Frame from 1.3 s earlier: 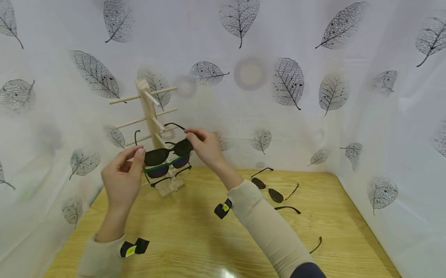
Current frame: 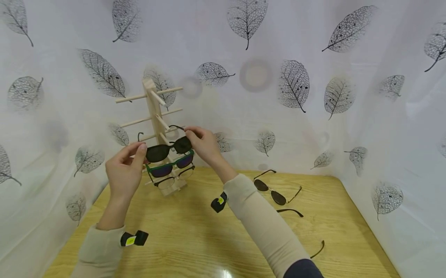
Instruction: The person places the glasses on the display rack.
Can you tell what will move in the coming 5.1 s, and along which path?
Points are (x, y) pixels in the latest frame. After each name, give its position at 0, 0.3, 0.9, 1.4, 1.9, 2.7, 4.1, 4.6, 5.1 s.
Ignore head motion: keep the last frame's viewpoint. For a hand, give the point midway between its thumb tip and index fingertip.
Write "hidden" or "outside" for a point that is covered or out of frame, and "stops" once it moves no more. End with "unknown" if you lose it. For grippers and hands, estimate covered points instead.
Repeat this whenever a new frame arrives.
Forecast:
left hand: (144, 144) (144, 144) (144, 145) (144, 146) (143, 146) (153, 172) (230, 197) (245, 202) (258, 204)
right hand: (185, 131) (185, 130) (185, 130) (184, 130) (186, 128) (223, 137) (286, 189) (301, 214) (306, 239)

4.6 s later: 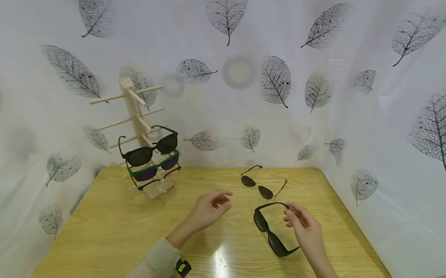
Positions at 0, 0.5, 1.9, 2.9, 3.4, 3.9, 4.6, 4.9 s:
thick-framed square black sunglasses: (268, 232) (268, 232) (269, 232) (270, 234) (272, 231) (266, 222) (251, 209) (248, 203)
left hand: (233, 200) (245, 201) (262, 210) (262, 214) (262, 213) (254, 205) (233, 193) (226, 188)
right hand: (287, 208) (293, 231) (292, 249) (294, 247) (296, 243) (291, 228) (275, 208) (271, 200)

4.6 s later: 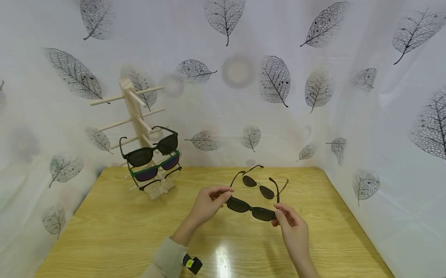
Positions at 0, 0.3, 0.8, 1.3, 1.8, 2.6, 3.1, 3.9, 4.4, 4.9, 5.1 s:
thick-framed square black sunglasses: (251, 208) (247, 203) (242, 192) (232, 183) (223, 171) (206, 158) (196, 155) (177, 153) (166, 150) (158, 141) (155, 139)
left hand: (233, 193) (226, 187) (218, 180) (205, 172) (195, 164) (176, 154) (164, 154) (142, 155) (130, 150) (121, 142) (119, 138)
right hand: (275, 208) (271, 200) (266, 186) (256, 174) (247, 160) (229, 143) (218, 138) (199, 134) (190, 127) (180, 122) (177, 119)

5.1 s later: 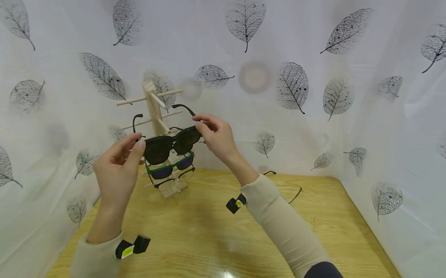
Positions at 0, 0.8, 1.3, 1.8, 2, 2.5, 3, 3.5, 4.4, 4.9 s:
thick-framed square black sunglasses: (173, 140) (168, 133) (168, 132) (168, 129) stops
left hand: (141, 138) (135, 128) (135, 126) (136, 123) (136, 124) (135, 124) (136, 125) (136, 126) (134, 128) (142, 147)
right hand: (194, 121) (187, 115) (186, 114) (186, 111) (187, 110) (185, 110) (184, 110) (185, 110) (192, 110) (218, 120)

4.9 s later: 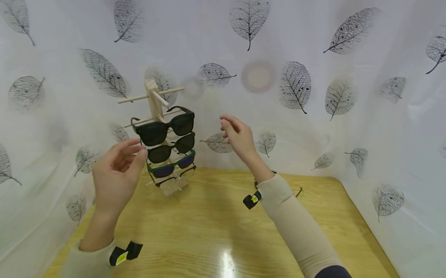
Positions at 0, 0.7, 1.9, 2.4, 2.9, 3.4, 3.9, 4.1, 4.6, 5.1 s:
metal-framed aviator sunglasses: (259, 185) (259, 185) (259, 185) (259, 185) (259, 185) (275, 191) stops
left hand: (143, 146) (209, 162) (243, 173) (254, 175) (258, 178) (259, 177) (257, 182) stops
right hand: (220, 119) (256, 145) (292, 184) (295, 193) (294, 197) (293, 198) (292, 198) (291, 198) (291, 195) (293, 195)

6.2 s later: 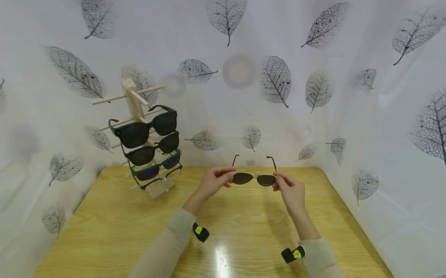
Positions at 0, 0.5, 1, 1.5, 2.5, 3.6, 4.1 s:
metal-framed aviator sunglasses: (254, 178) (249, 171) (242, 160) (237, 150) (223, 129) (187, 110) (166, 107)
left hand: (235, 172) (228, 165) (219, 155) (211, 146) (190, 124) (147, 109) (123, 106)
right hand: (275, 174) (271, 166) (264, 153) (259, 143) (247, 121) (215, 97) (195, 92)

